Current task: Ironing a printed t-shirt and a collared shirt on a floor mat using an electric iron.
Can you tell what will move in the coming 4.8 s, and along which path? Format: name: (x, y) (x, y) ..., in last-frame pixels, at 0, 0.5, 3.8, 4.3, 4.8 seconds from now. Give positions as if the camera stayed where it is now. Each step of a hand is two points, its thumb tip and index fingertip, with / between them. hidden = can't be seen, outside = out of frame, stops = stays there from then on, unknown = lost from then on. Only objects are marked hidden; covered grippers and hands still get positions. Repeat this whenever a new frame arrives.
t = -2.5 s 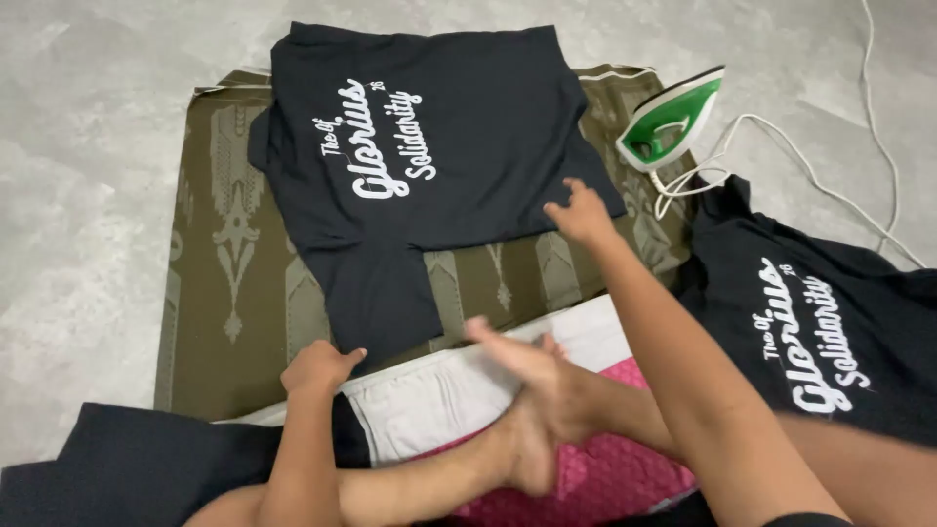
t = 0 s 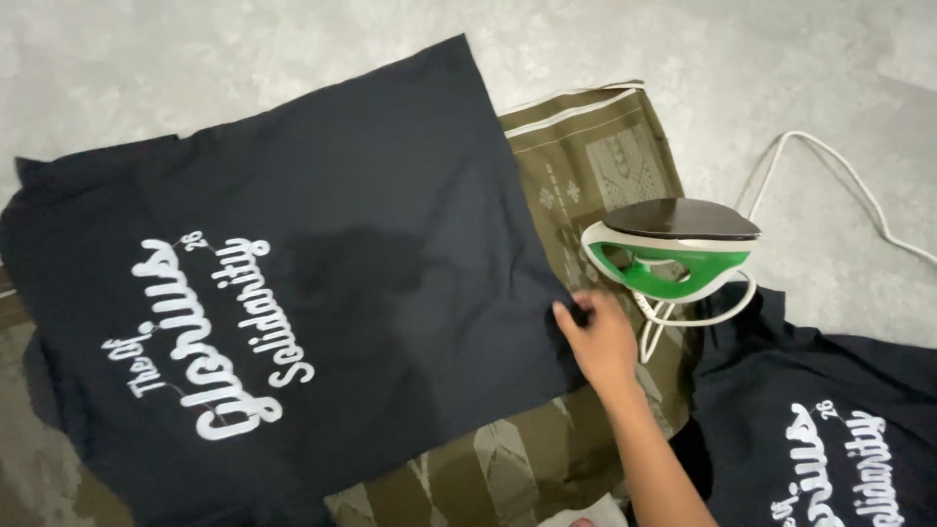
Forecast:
green and white electric iron: (671, 252) (671, 252) (442, 363) (403, 380) (370, 417)
black collared shirt with white lettering: (293, 285) (329, 278) (236, 368) stops
right hand: (559, 307)/(575, 303) (593, 370)/(596, 373) (420, 384)/(393, 359) (367, 409)/(352, 369) (332, 445)/(327, 401)

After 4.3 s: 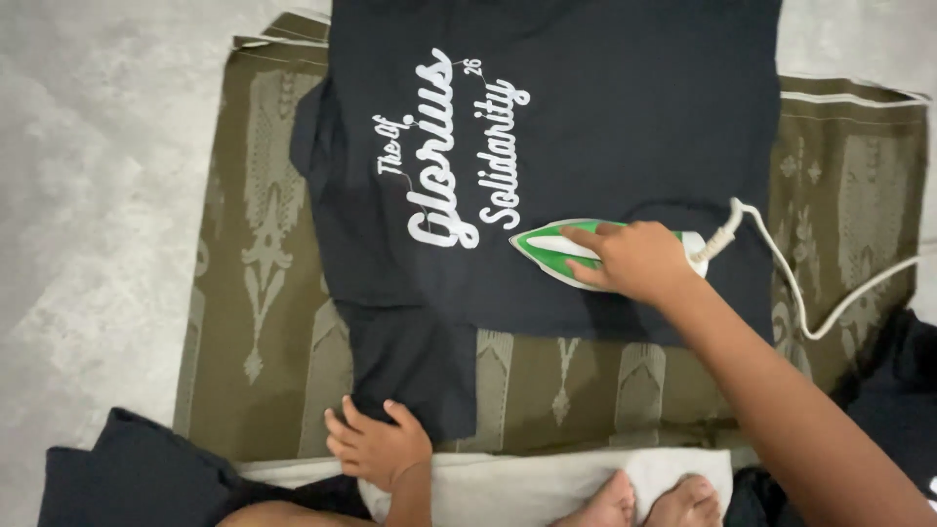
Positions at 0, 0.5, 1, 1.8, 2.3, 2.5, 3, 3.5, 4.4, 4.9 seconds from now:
green and white electric iron: (605, 255) (575, 264) (462, 232) (438, 212) (445, 211) (441, 216) (448, 213) (460, 227) (760, 241) (742, 220)
black collared shirt with white lettering: (534, 168) (534, 168) (499, 156) (490, 144) (516, 158) (519, 139) (520, 143) (537, 143) (581, 150) (581, 150)
left hand: (388, 407)/(344, 402) (400, 338)/(378, 327) (391, 340)/(383, 341) (389, 350)/(383, 345) (378, 355)/(363, 362) (387, 348)/(368, 367) (381, 387)/(372, 404) (377, 346)/(363, 345) (389, 326)/(382, 334) unknown
right hand: (574, 261)/(571, 224) (540, 275)/(540, 241) (408, 225)/(409, 199) (371, 208)/(382, 182) (386, 220)/(396, 188) (399, 228)/(400, 197) (391, 226)/(399, 195) (402, 247)/(409, 218) (742, 244)/(759, 206) (738, 223)/(734, 197)

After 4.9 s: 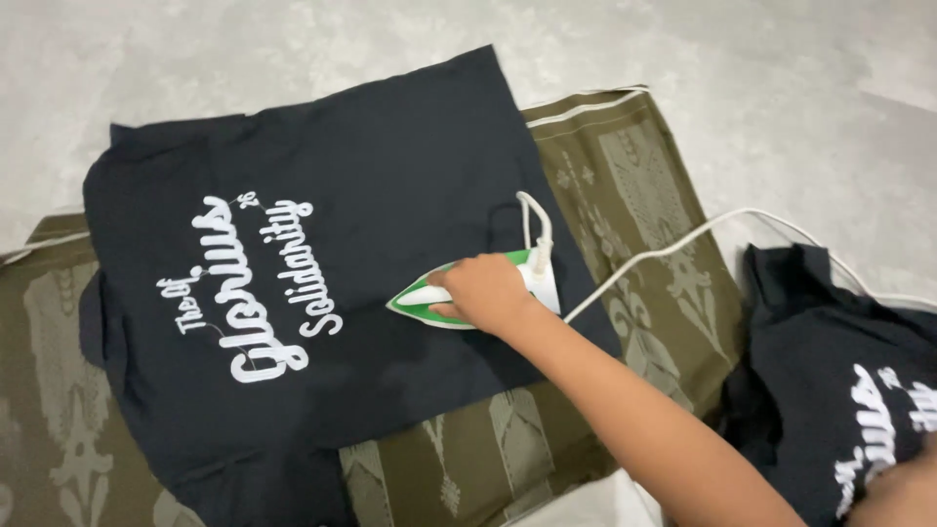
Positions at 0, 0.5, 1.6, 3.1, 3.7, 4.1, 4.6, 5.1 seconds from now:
green and white electric iron: (471, 293) (498, 280) (434, 304) (391, 414) (345, 415) (265, 447) (247, 456) (256, 511)
black collared shirt with white lettering: (329, 278) (329, 278) (329, 278) (329, 278) (349, 295) (345, 294) (344, 299) (335, 301)
right hand: (442, 307)/(436, 285) (469, 300)/(468, 270) (403, 321)/(408, 287) (351, 427)/(378, 388) (315, 423)/(337, 385) (241, 462)/(258, 420) (218, 482)/(242, 440) outside/(255, 487)

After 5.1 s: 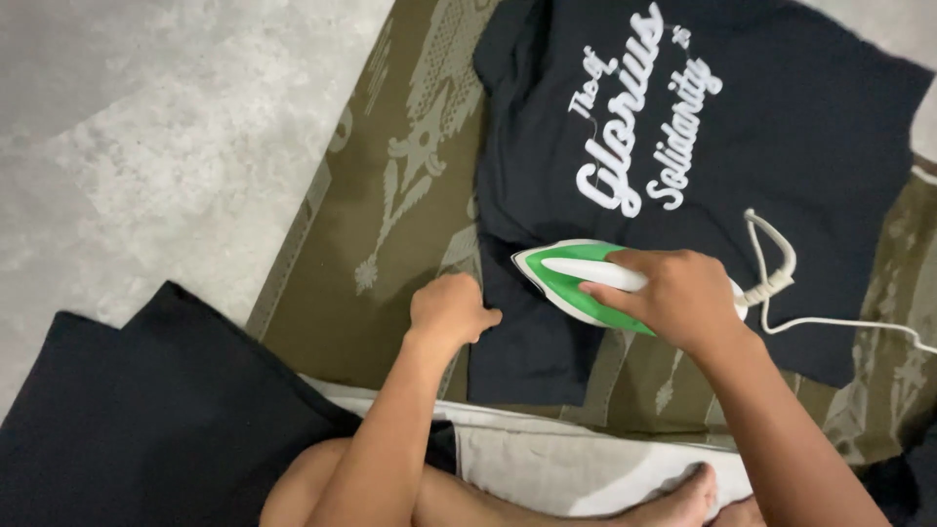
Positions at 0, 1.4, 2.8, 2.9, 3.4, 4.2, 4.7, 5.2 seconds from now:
green and white electric iron: (618, 287) (601, 293) (560, 348) (579, 319) (578, 336) (665, 306) (669, 298) (678, 310)
black collared shirt with white lettering: (688, 164) (688, 172) (680, 170) (683, 169) (691, 162) (696, 160) (700, 145) (706, 141)
left hand: (496, 311)/(471, 327) (498, 380)/(471, 357) (479, 267)/(469, 269) (480, 269)/(470, 269) (483, 266)/(474, 266) (487, 264)/(477, 267) (488, 261)/(479, 260) (490, 271)/(479, 256)
right hand: (595, 293)/(615, 267) (570, 309)/(584, 288) (526, 371)/(537, 344) (556, 325)/(573, 306) (541, 352)/(558, 331) (643, 291)/(668, 284) (644, 284)/(669, 277) (675, 318)/(687, 286)

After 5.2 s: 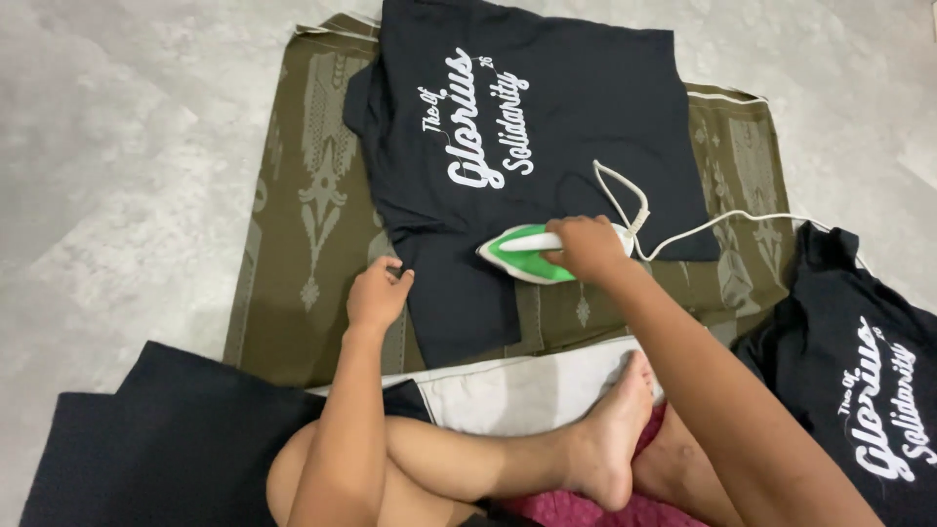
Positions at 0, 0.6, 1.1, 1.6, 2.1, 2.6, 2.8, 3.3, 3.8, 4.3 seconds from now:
green and white electric iron: (550, 252) (629, 223) (856, 134) (829, 205) (791, 200) (733, 182) (732, 186) (626, 177) (640, 161) (642, 170)
left hand: (406, 275)/(397, 271) (406, 311)/(399, 308) (318, 408)/(313, 385) (302, 491)/(307, 467) (412, 387)/(394, 360) (572, 271)/(575, 257) (583, 264)/(580, 231) (579, 286)/(574, 247) (577, 280)/(573, 244) (581, 266)/(577, 231)
right hand: (550, 257)/(549, 233) (644, 228)/(652, 215) (898, 134)/(896, 131) (863, 214)/(867, 208) (822, 204)/(821, 195) (761, 191)/(763, 179) (756, 193)/(771, 176) (603, 190)/(595, 166) (622, 155)/(620, 140) (627, 148)/(625, 137)

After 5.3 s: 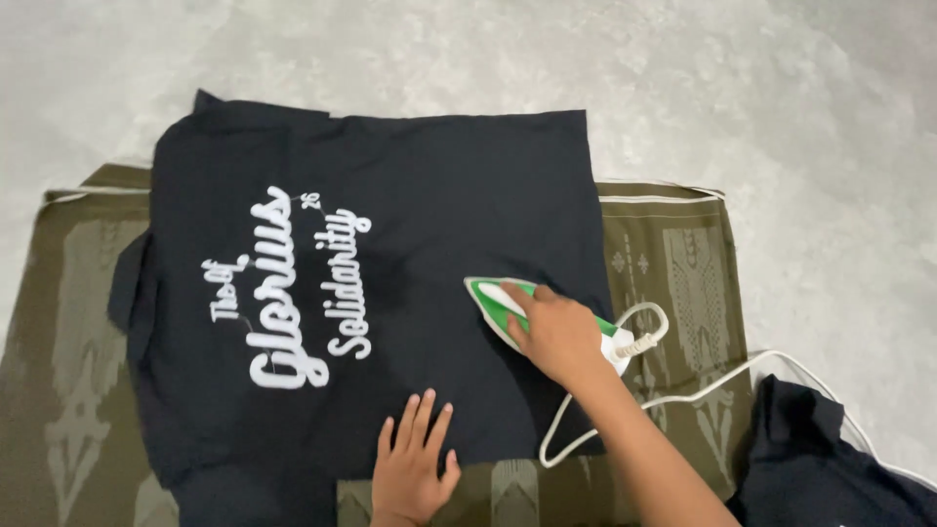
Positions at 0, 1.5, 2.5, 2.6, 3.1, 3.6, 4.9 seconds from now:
green and white electric iron: (537, 322) (543, 310) (547, 281) (551, 266) (554, 246) (558, 246) (444, 267)
left hand: (450, 459)/(447, 406) outside (454, 483)/(436, 434) (455, 490)/(437, 439) (452, 475)/(434, 427) (452, 471)/(432, 423) (449, 478)/(429, 426)
right hand: (515, 319)/(510, 284) (527, 305)/(509, 275) (546, 266)/(551, 233) (550, 253)/(554, 220) (547, 239)/(563, 216) (546, 230)/(584, 227) (423, 279)/(457, 252)

